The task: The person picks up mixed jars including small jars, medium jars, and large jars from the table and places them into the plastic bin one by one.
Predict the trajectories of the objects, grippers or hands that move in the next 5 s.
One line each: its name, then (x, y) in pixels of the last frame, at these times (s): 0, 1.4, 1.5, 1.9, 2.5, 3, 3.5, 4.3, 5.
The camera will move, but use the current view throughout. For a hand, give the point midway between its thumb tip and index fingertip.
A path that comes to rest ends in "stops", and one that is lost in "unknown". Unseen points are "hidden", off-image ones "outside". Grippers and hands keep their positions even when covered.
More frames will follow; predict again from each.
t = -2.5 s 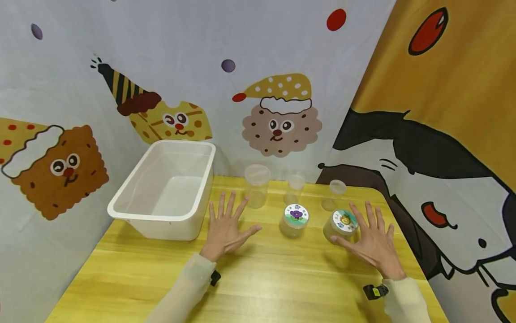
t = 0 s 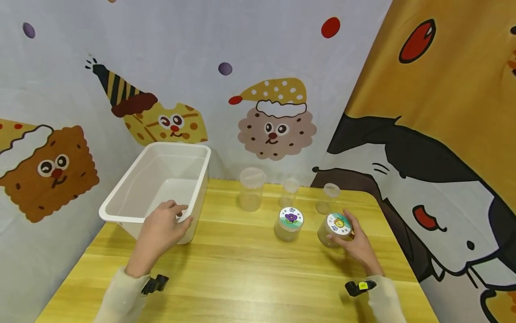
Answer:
clear jar with yellow cartoon lid: (335, 230) (334, 230) (334, 229) (333, 225) (331, 220) (323, 211) (307, 201) (290, 189) (273, 178)
right hand: (341, 224) (341, 225) (341, 225) (339, 221) (337, 216) (328, 208) (311, 198) (292, 186) (274, 176)

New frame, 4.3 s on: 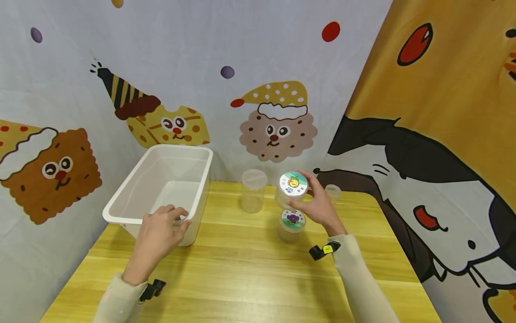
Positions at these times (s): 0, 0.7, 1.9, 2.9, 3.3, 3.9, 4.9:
clear jar with yellow cartoon lid: (292, 189) (276, 179) (245, 163) (220, 152) (208, 150) (193, 152) (185, 184)
right hand: (295, 187) (276, 176) (244, 160) (219, 151) (207, 149) (190, 153) (183, 160)

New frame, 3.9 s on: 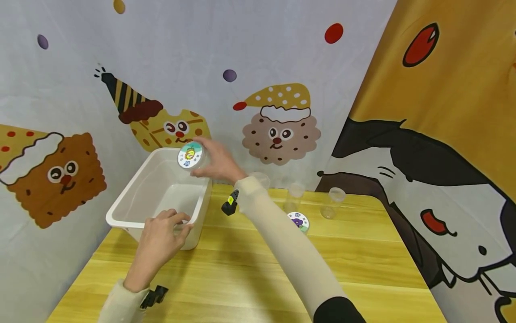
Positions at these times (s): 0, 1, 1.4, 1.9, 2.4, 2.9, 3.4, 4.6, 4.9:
clear jar with yellow cartoon lid: (194, 157) (186, 190) stops
right hand: (192, 157) (186, 163) (192, 161) (205, 159) (221, 161) unknown

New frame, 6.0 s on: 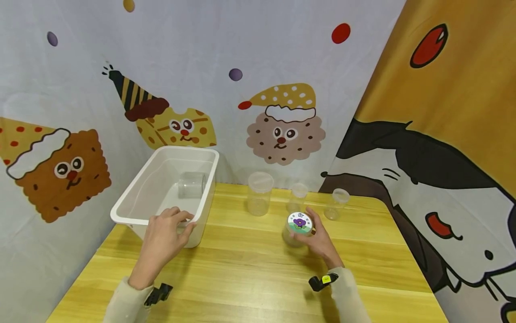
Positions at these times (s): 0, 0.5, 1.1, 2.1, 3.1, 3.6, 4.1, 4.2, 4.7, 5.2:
clear jar with purple cartoon lid: (298, 229) (298, 229) (298, 229) (295, 224) (286, 207) (280, 199) (272, 191) (270, 189) (264, 181) (256, 171)
right hand: (302, 222) (301, 227) (300, 227) (297, 222) (287, 205) (281, 198) (274, 189) (272, 188) (265, 179) (256, 171)

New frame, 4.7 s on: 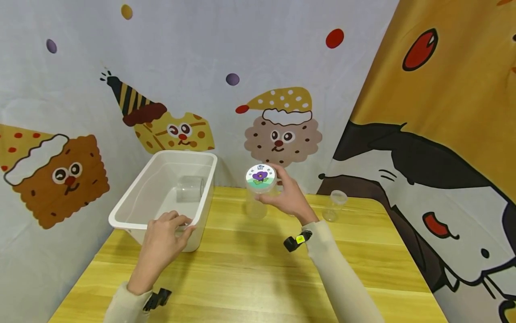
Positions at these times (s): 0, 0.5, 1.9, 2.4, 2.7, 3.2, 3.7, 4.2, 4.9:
clear jar with purple cartoon lid: (261, 183) (253, 174) (221, 156) (206, 152) (200, 152) (190, 157) (183, 170) (185, 196) (185, 196)
right hand: (262, 181) (254, 174) (221, 157) (206, 153) (201, 152) (188, 155) (179, 159) (184, 159) unknown

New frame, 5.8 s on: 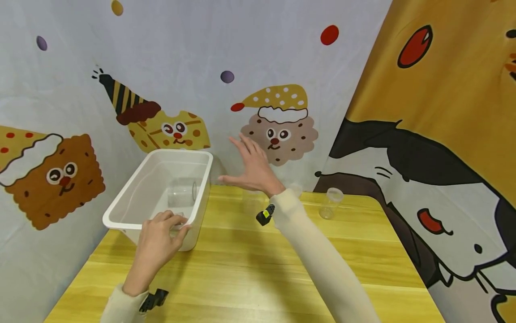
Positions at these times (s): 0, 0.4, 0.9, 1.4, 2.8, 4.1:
right hand: (225, 159) (241, 161) (265, 159) (287, 157) (337, 175) (335, 196)

